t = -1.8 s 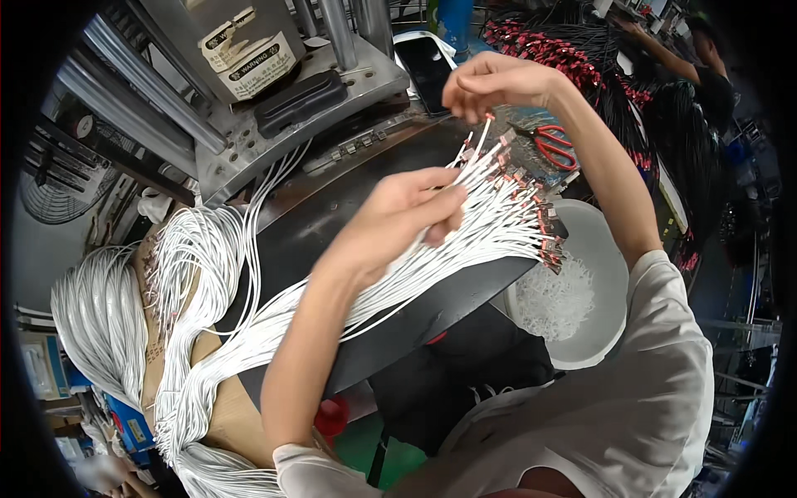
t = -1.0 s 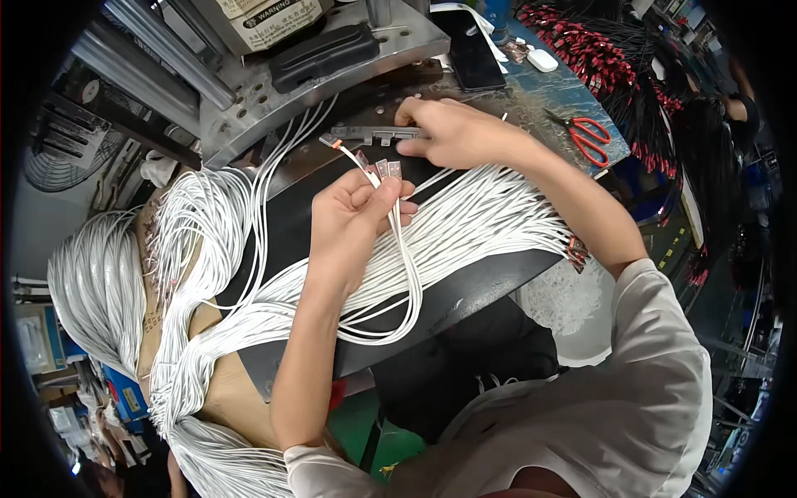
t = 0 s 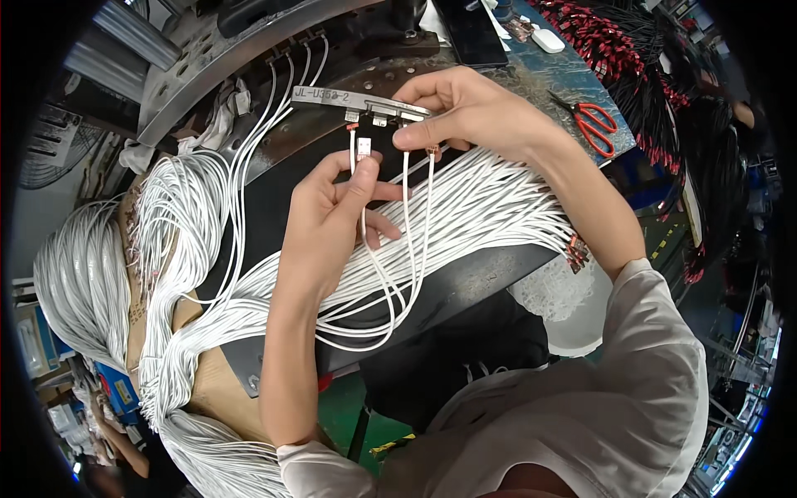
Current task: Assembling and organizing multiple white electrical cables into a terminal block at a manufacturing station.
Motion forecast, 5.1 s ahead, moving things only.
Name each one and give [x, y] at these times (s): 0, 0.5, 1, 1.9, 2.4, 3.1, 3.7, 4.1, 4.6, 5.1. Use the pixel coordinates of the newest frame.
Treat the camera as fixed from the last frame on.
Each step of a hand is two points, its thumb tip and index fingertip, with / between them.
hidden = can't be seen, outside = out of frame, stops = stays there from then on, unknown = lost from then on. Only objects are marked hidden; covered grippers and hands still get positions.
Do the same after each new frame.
metal four-slot connector jig bar: [364, 105] [364, 127] [382, 100] [393, 127] [393, 127] [372, 125] [336, 86] [315, 65] [294, 44] hidden
metal four-slot connector jig bar: [294, 42] [294, 42] [294, 42] [350, 73] [374, 88] stops
set of four white cables: [243, 162] [243, 162] [243, 162] [255, 166] [167, 220] hidden hidden hidden hidden hidden
set of four white cables: [398, 261] [406, 257] [406, 248] [429, 210] [429, 210] [416, 263] [337, 180] [346, 175] [320, 158] [320, 158]
left hand: [380, 162]/[389, 172] [372, 161]/[384, 165] [379, 175]/[378, 154] [325, 78]/[318, 73] [159, 217]/[138, 200] [464, 174]/[422, 154] [341, 81]/[327, 97] [351, 81]/[322, 86] [363, 384]/[380, 364] [360, 354]/[361, 351]
right hand: [395, 141]/[390, 130] [397, 151]/[388, 130] [406, 126]/[402, 103] [331, 20]/[329, 8] [423, 68]/[424, 55] [431, 104]/[416, 90] outside [321, 26]/[302, 2] [512, 311]/[492, 300] [538, 260]/[505, 252]

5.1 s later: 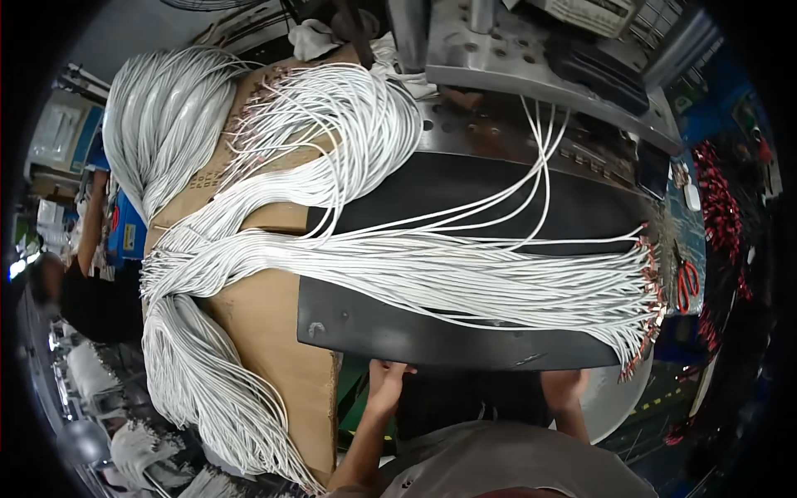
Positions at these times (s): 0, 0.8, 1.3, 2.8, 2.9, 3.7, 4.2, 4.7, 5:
set of four white cables: [538, 174] [538, 174] [538, 174] [538, 174] [538, 174] [406, 156] [454, 118] stops
set of four white cables: hidden hidden hidden hidden hidden [564, 239] [547, 228] [548, 193] [524, 167]
thick looped bundle of white cables: [336, 137] [320, 132] hidden [157, 107] [152, 118] [160, 114] stops
left hand: [401, 349]/[401, 346] [321, 210]/[309, 169] unknown
right hand: [585, 357]/[566, 336] [332, 225]/[346, 205] [428, 194]/[398, 144] [401, 212]/[381, 174] [398, 210]/[377, 172] [609, 241]/[604, 223] [610, 232]/[612, 220] [586, 219]/[591, 232] [580, 235]/[573, 241]

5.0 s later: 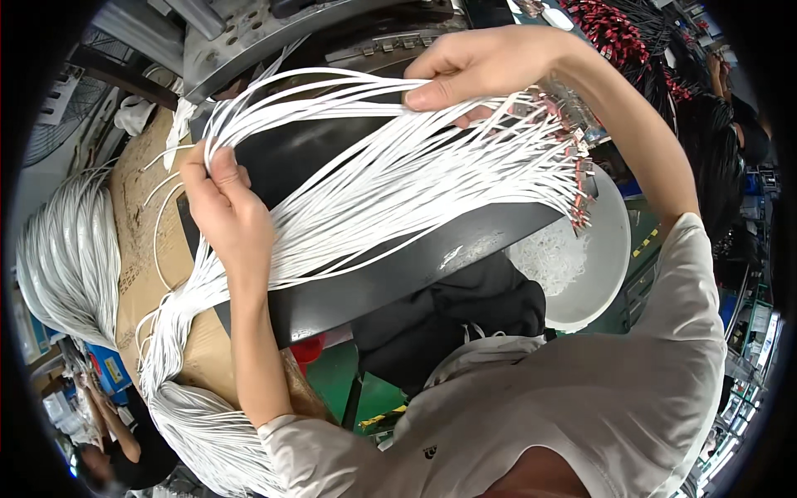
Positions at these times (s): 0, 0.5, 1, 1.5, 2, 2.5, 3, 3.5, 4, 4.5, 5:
metal four-slot connector jig bar: [389, 47] [389, 47] [389, 47] [389, 47] [389, 47] [389, 47] [372, 59] [360, 60] [363, 68] [373, 81] [379, 91]
set of four white cables: [311, 93] [342, 102] [353, 85] [401, 126] [327, 67] [522, 112] [399, 190] [416, 189] [419, 192] [422, 194] [431, 195]
left hand: [239, 151]/[233, 146] [239, 159]/[229, 153] [254, 148]/[250, 143] [309, 158]/[306, 149] [252, 144]/[261, 144] [528, 110]/[531, 127] [393, 112]/[407, 113] [417, 130]/[410, 123] [408, 117]/[407, 120] [400, 113]/[408, 121] [402, 111]/[414, 138]
right hand: [403, 113]/[420, 124] [423, 135]/[434, 110] [438, 115]/[438, 94] [487, 85]/[485, 80] [433, 87]/[441, 95] [510, 2]/[475, 29] [401, 74]/[415, 51] [388, 63]/[382, 78] [397, 65]/[387, 72] [414, 110]/[394, 84] [420, 112]/[403, 88]

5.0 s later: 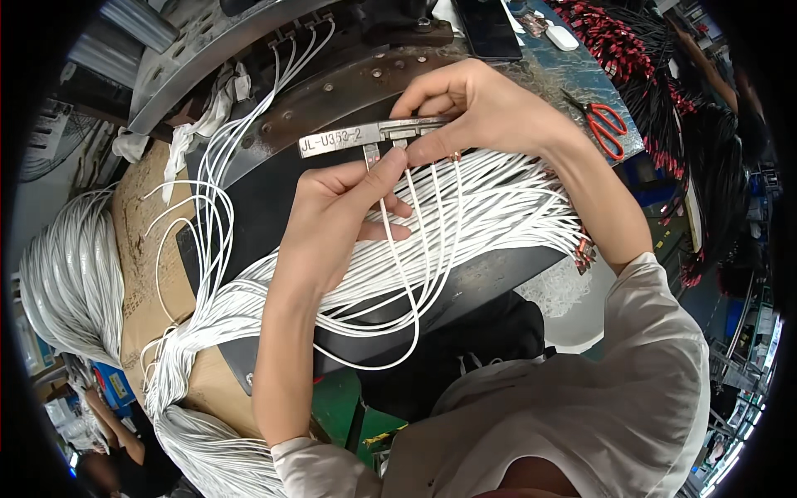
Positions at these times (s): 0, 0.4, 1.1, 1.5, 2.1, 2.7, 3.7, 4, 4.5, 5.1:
metal four-slot connector jig bar: [296, 30] [325, 45] [369, 73] [382, 77] stops
metal four-slot connector jig bar: [371, 134] [397, 122] [397, 122] [397, 122] [321, 38] hidden hidden hidden hidden hidden
set of four white cables: [224, 143] [224, 143] [210, 193] [176, 230] hidden hidden hidden hidden hidden hidden
set of four white cables: [426, 255] [441, 211] [441, 211] [441, 211] [356, 118] [341, 159] [211, 166] stops
left hand: [397, 156]/[410, 182] [345, 133]/[331, 124] [170, 215]/[174, 211] [325, 256]/[300, 223] [420, 106]/[392, 117] [356, 75]/[325, 76] [357, 353]/[360, 343] [386, 370]/[394, 370] [140, 191]/[137, 190] [277, 189]/[276, 170]
right hand: [416, 155]/[398, 126] [391, 68]/[380, 49] [433, 52]/[429, 34] [483, 88]/[477, 81] [374, 21]/[363, 9] [354, 7]/outside [529, 274]/[509, 266] [515, 283]/[490, 271] [480, 351]/[443, 328] [514, 395]/[473, 385]

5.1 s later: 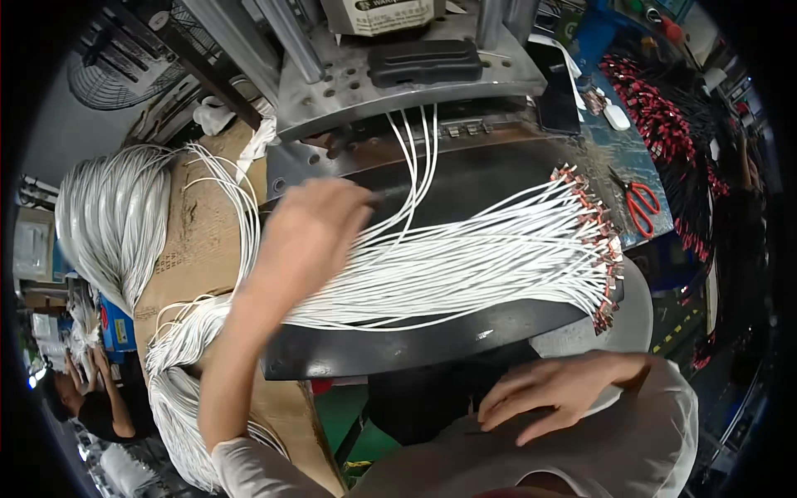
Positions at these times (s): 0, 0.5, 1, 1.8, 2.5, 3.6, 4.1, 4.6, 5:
metal four-slot connector jig bar: [458, 129] [458, 129] [458, 129] [445, 129] [442, 145] [451, 170] [453, 181] [469, 172] [469, 172]
set of four white cables: [417, 187] [417, 187] [417, 187] [417, 187] [417, 187] [417, 187] [417, 187] [303, 157] [325, 157]
set of four white cables: hidden [453, 210] [444, 162] [448, 287] [458, 288] [465, 284] [473, 291] [489, 254] [489, 254]
left hand: [349, 204]/[351, 187] [371, 238]/[370, 211] [341, 197]/[348, 199] [481, 203]/[485, 206] [476, 218]/[477, 214] [463, 205]/[465, 210] [459, 199]/[470, 209] [411, 144]/[403, 132] [421, 108]/[413, 103]
right hand: [516, 434]/[482, 417] [520, 179]/[521, 165] [535, 174]/[542, 173] [470, 137]/[478, 108] [470, 156]/[465, 174] [475, 196]/[468, 181] [482, 202]/[473, 178] [455, 84]/[446, 62] [433, 50]/[432, 36]

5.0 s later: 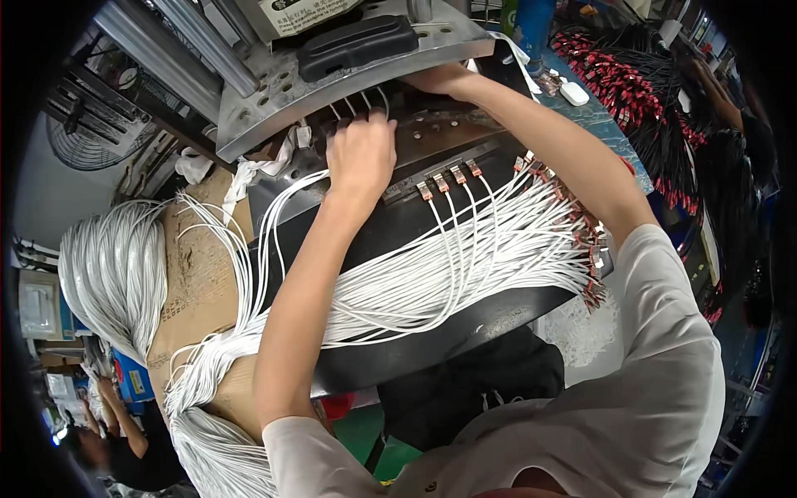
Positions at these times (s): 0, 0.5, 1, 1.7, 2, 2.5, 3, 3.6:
metal four-slot connector jig bar: [436, 176] [436, 176] [424, 175] [380, 122] [367, 107] [348, 87] hidden hidden
metal four-slot connector jig bar: hidden [396, 141] [422, 134] stops
set of four white cables: [305, 187] [211, 231] hidden hidden hidden hidden hidden hidden
set of four white cables: [466, 249] [466, 249] [476, 242] [389, 208] [387, 203] stops
left hand: [385, 126]/[378, 123] [185, 231]/[170, 218] [499, 244]/[468, 223] [405, 131]/[384, 140] [396, 143]/[371, 135] [379, 398]/[394, 391] [368, 393]/[370, 387] [262, 488]/[221, 427]
right hand: [389, 68]/[386, 55] [434, 129]/[433, 120] [473, 162]/[464, 154] [399, 68]/[388, 57] [389, 114]/[378, 94] [541, 338]/[526, 326] [552, 318]/[524, 320] [525, 443]/[496, 438]

